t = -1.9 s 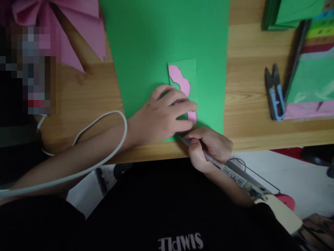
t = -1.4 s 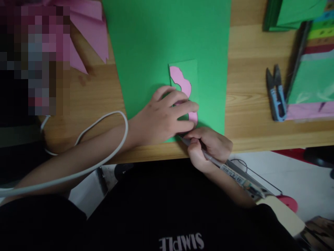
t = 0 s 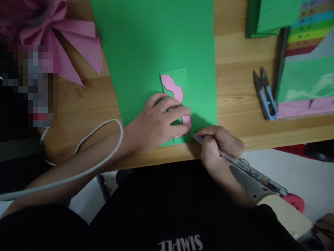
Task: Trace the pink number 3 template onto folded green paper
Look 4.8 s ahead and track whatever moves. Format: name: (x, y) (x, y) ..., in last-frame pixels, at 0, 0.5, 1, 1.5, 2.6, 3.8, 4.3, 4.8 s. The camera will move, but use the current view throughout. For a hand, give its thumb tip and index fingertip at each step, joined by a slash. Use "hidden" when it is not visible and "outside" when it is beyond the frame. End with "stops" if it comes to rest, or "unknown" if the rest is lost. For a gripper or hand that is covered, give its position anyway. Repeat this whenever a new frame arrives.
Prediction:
pink number 3 template: (178, 98) (182, 99) (185, 100) (191, 111) (168, 182) (296, 130) (312, 123) (312, 123)
gray pen: (233, 161) (231, 161) (231, 158) (239, 155) (285, 159) (227, 121) stops
small folded green paper: (177, 104) (177, 104) (177, 104) (177, 104) (177, 104) (177, 104) (177, 104) (194, 102)
left hand: (183, 127)/(181, 130) (184, 129)/(184, 131) (183, 131)/(184, 131) (175, 136)/(176, 127) (180, 173)/(171, 164) (172, 161)/(179, 154) (158, 119)/(164, 101) (181, 113)/(180, 93)
right hand: (208, 136)/(195, 137) (209, 137)/(198, 141) (211, 134)/(201, 136) (218, 127)/(211, 128) (269, 136)/(235, 117) (264, 128)/(247, 133) (199, 118)/(196, 94) (207, 96)/(197, 85)

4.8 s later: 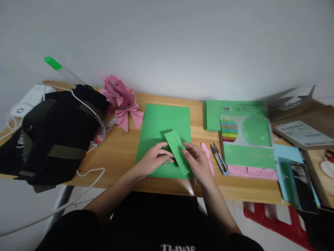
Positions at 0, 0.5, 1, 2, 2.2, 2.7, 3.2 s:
gray pen: (195, 176) (195, 176) (195, 176) (195, 176) (195, 176) (191, 170) (198, 168)
small folded green paper: (178, 152) (180, 155) (215, 115) (210, 113) stops
left hand: (170, 156)/(172, 146) (174, 158)/(173, 143) (171, 154)/(171, 148) (169, 164)/(171, 161) (163, 167)/(168, 164) (167, 181)/(170, 172) (175, 179)/(178, 171)
right hand: (182, 150)/(180, 144) (181, 148)/(181, 149) (217, 110)/(218, 111) (204, 114)/(213, 108) (208, 111)/(223, 106) (190, 162)/(193, 152) (197, 159)/(197, 151)

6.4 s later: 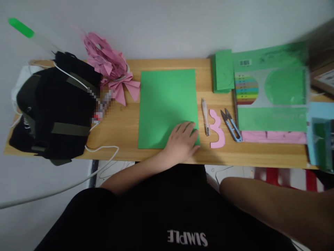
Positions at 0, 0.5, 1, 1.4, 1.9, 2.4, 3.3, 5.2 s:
large green paper sheet: (169, 107) (169, 107) (169, 107) (169, 107) (169, 107) (168, 108) (167, 110) (174, 123)
left hand: (197, 145)/(197, 133) (198, 145)/(197, 133) (189, 144)/(189, 136) (188, 144)/(187, 135) (186, 138)/(192, 127) (191, 149)/(189, 135) (186, 135)/(186, 131) (171, 113)/(145, 77)

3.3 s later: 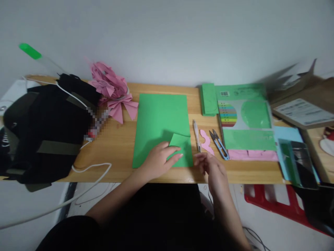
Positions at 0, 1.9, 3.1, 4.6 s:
pink number 3 template: (206, 144) hidden (206, 147) (175, 116)
large green paper sheet: (162, 128) (168, 143) (120, 75) (126, 82)
left hand: (180, 154)/(180, 150) (168, 135)/(146, 102) (124, 75)/(48, 1) (112, 64)/(64, 1)
right hand: (206, 152)/(195, 155) (191, 125)/(180, 121) (212, 157)/(207, 144) (199, 135)/(200, 133)

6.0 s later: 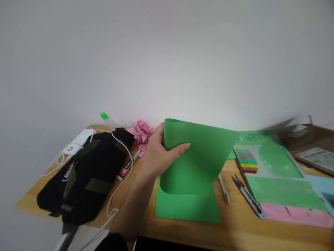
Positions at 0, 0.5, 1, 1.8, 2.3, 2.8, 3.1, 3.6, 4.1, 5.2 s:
large green paper sheet: (194, 158) (193, 160) (198, 164) (210, 166) (212, 172) (213, 172) (214, 171) (213, 171) (213, 171) (222, 177)
left hand: (190, 143)/(180, 129) (189, 143)/(177, 128) (187, 139)/(169, 127) (192, 148)/(168, 135) (187, 154)/(170, 143) (188, 151)/(168, 142) (190, 151)/(172, 142) (192, 151)/(170, 143) (190, 153)/(170, 143) (178, 147)/(172, 141)

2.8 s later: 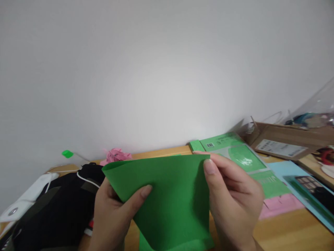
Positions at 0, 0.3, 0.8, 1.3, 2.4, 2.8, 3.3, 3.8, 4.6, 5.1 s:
large green paper sheet: (171, 200) (171, 200) (171, 199) (171, 200) (176, 206) (176, 209) stops
left hand: (149, 181)/(133, 173) (151, 180)/(135, 173) (153, 181)/(134, 175) (151, 183)/(134, 175) (134, 182)/(123, 180) (130, 183)/(121, 183) (129, 178)/(123, 179) (128, 177)/(121, 178) stops
right hand: (201, 165)/(199, 154) (202, 165)/(203, 154) (202, 165)/(200, 154) (200, 166)/(200, 158) (201, 164)/(199, 158) (201, 166)/(200, 158) (202, 166)/(198, 162) stops

